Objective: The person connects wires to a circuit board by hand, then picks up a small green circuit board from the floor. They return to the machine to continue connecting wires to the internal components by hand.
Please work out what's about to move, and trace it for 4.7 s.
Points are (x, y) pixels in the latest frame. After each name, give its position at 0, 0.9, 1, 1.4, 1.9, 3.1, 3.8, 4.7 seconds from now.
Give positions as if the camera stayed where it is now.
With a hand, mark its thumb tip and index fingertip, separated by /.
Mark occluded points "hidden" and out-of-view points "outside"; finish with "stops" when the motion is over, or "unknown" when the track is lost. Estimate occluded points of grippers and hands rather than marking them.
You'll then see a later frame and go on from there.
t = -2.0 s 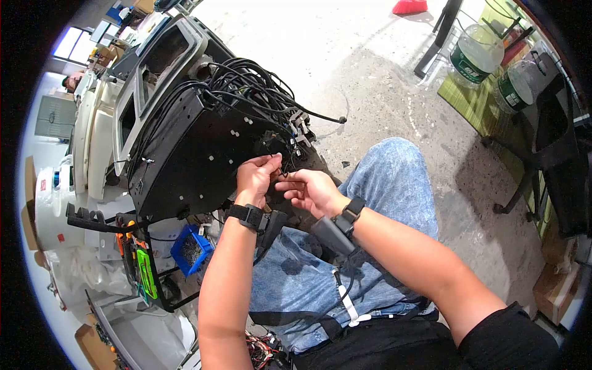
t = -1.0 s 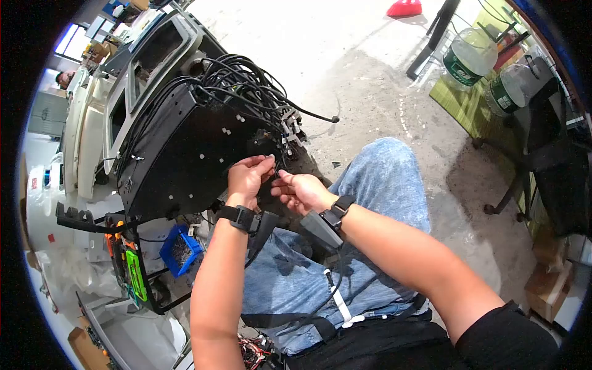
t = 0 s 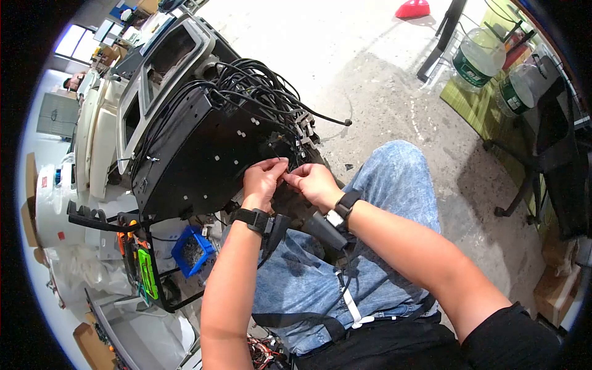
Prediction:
right hand: (288, 175)/(288, 180) (297, 176)/(298, 174) (304, 169)/(300, 176) (296, 177)/(297, 183) (292, 174)/(292, 185) (295, 171)/(294, 180) (296, 173)/(294, 189) (305, 165)/(304, 169)

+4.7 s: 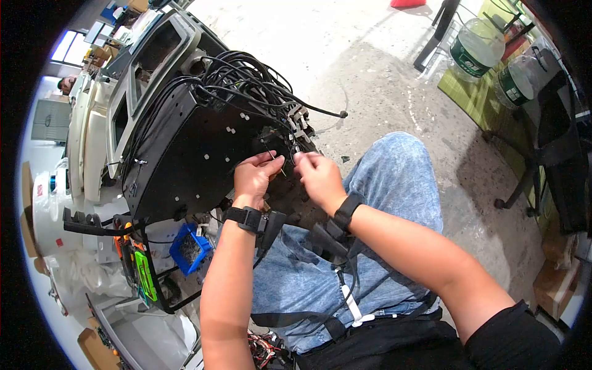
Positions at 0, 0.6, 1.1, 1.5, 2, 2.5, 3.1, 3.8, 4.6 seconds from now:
right hand: (299, 160)/(298, 165) (286, 172)/(277, 178) (294, 163)/(287, 171) (282, 172)/(276, 177) (292, 164)/(285, 173) (283, 171)/(283, 174) (284, 173)/(283, 173) (285, 168)/(282, 175) (288, 174)/(289, 174)

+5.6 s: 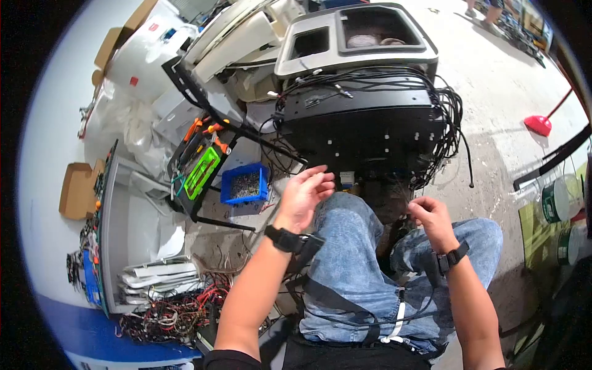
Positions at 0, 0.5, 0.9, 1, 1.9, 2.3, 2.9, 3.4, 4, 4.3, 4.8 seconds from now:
thin black cable tie: (407, 197) (405, 203) (406, 208) (410, 210) (413, 213) (425, 210) (421, 202) (417, 189) stops
short black cable tie: hidden hidden (256, 210) (269, 210) (389, 168) (418, 172) hidden hidden hidden hidden hidden
left hand: (319, 175)/(324, 170) (272, 228)/(274, 227) (254, 210)/(253, 206) (268, 212)/(268, 208) (377, 174)/(378, 167) (417, 172)/(415, 168) (417, 163)/(417, 163) (407, 171)/(412, 170) (411, 171)/(415, 170) (413, 165)/(416, 168) (412, 159)/(415, 162)
right hand: (411, 206)/(409, 208) (409, 212)/(409, 215) (411, 218)/(409, 222) (414, 222)/(411, 225) (422, 224)/(416, 221) (430, 219)/(424, 217) (423, 212)/(419, 210) (418, 196)/(413, 195) stops

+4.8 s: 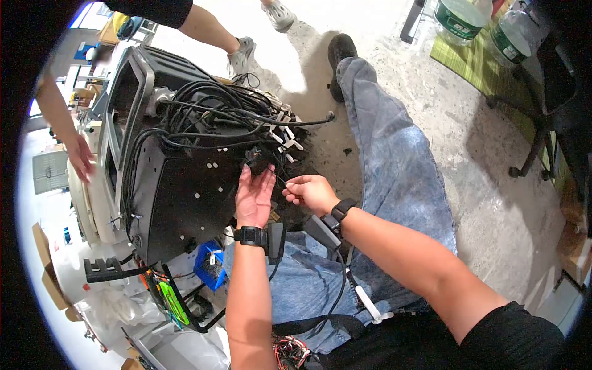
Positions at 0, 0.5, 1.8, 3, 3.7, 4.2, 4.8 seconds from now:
left hand: (245, 170)/(256, 163) (246, 171)/(256, 164) (245, 171)/(256, 162) (245, 171)/(256, 163) (245, 172)/(255, 163) (245, 171)/(254, 163) (257, 170)/(263, 163)

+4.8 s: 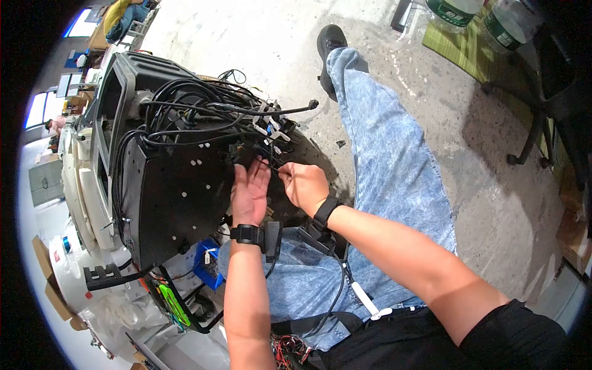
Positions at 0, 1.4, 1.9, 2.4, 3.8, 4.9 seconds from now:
left hand: (244, 166)/(251, 159) (263, 162)/(258, 161) (270, 163)/(270, 166) stops
right hand: (286, 175)/(284, 171) (277, 172)/(278, 182) (282, 184)/(291, 185) (282, 176)/(289, 183) (286, 172)/(284, 187) (280, 181)/(282, 186)

